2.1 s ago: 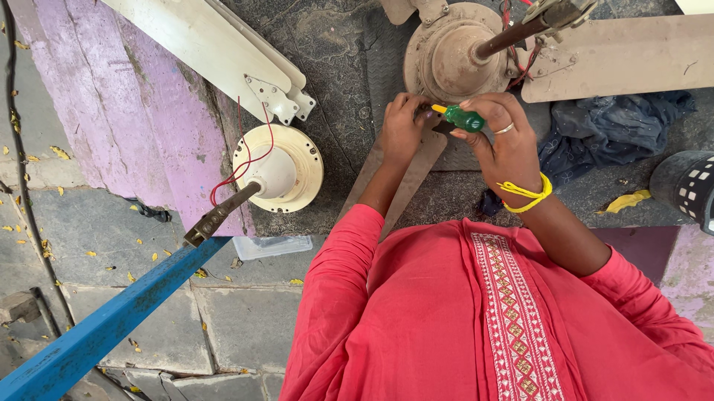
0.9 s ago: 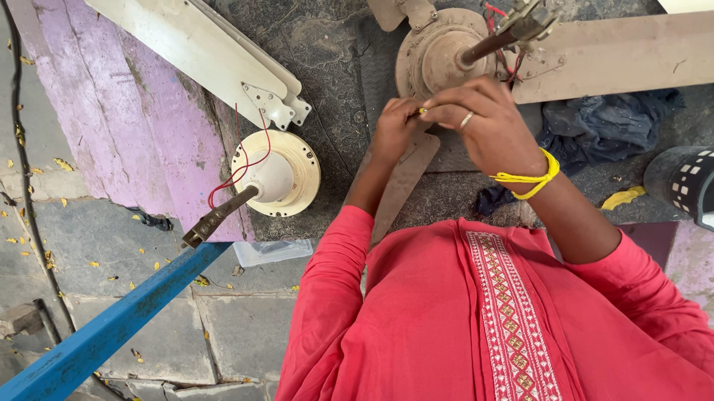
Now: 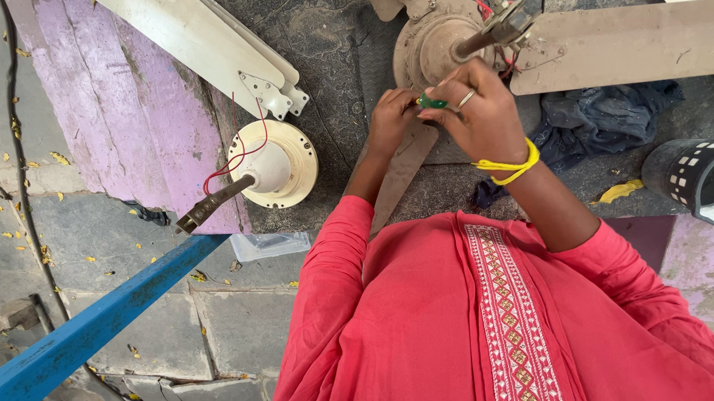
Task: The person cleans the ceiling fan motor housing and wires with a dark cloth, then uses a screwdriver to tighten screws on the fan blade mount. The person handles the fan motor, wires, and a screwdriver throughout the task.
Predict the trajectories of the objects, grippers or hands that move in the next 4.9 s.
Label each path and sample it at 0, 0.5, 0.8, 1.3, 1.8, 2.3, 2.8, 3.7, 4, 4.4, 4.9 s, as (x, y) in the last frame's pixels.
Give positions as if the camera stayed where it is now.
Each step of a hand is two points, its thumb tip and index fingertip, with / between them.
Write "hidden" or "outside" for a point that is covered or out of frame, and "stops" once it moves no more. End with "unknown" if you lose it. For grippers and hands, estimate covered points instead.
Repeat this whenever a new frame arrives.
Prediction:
green-handled screwdriver: (431, 102) (415, 106) (420, 106) (433, 107) (430, 110) (429, 109) (429, 107) hidden hidden hidden (429, 98)
right hand: (423, 115)/(432, 91) (426, 119)/(415, 110) (429, 115)/(428, 106) (431, 123)/(428, 107) (427, 111)/(426, 104) (415, 130)/(423, 112) (436, 98)/(433, 104) (419, 66)/(418, 75) (421, 79)/(420, 76) (445, 77)/(431, 110) (436, 61)/(428, 77)

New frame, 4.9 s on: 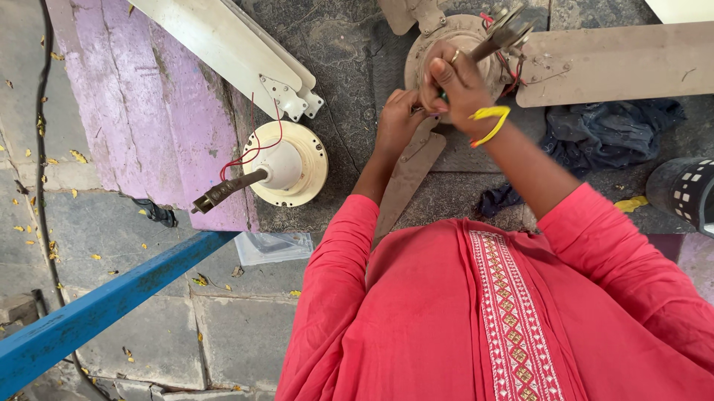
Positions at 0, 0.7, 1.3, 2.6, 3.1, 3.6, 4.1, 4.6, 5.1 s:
green-handled screwdriver: (431, 98) (431, 95) (431, 92) (427, 90) (431, 79) (438, 90) (443, 82) (452, 92) (452, 92)
right hand: (437, 63)/(431, 80) (397, 74)/(395, 77) (428, 55)/(426, 66) (420, 68)/(429, 78) (448, 53)/(437, 58) (437, 53)/(450, 40) (457, 58)/(447, 49) (456, 65)/(450, 78) (464, 65)/(453, 77)

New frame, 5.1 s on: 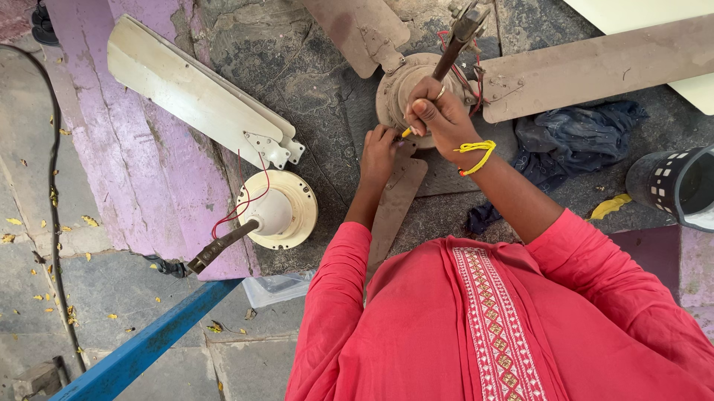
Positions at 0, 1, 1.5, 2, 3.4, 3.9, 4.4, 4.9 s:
green-handled screwdriver: (414, 126) (507, 183) (553, 212) (587, 221) (594, 248) (542, 206) (584, 167) (568, 171)
red wires of the brown fan: (467, 71) (467, 71) (467, 71) (467, 71) (467, 71) (467, 71) (467, 71) outside
left hand: (402, 143)/(398, 132) (436, 177)/(443, 168) (514, 204)/(524, 195) (532, 208)/(539, 201) (537, 214)/(549, 207) (490, 191)/(495, 179) (483, 115)/(473, 94) (501, 41)/(482, 15)
right hand: (420, 102)/(414, 112) (533, 181)/(526, 185) (529, 211)/(537, 208) (566, 215)/(575, 207) (564, 253)/(574, 252) (522, 213)/(529, 203) (577, 160)/(587, 157) (560, 169)/(566, 163)

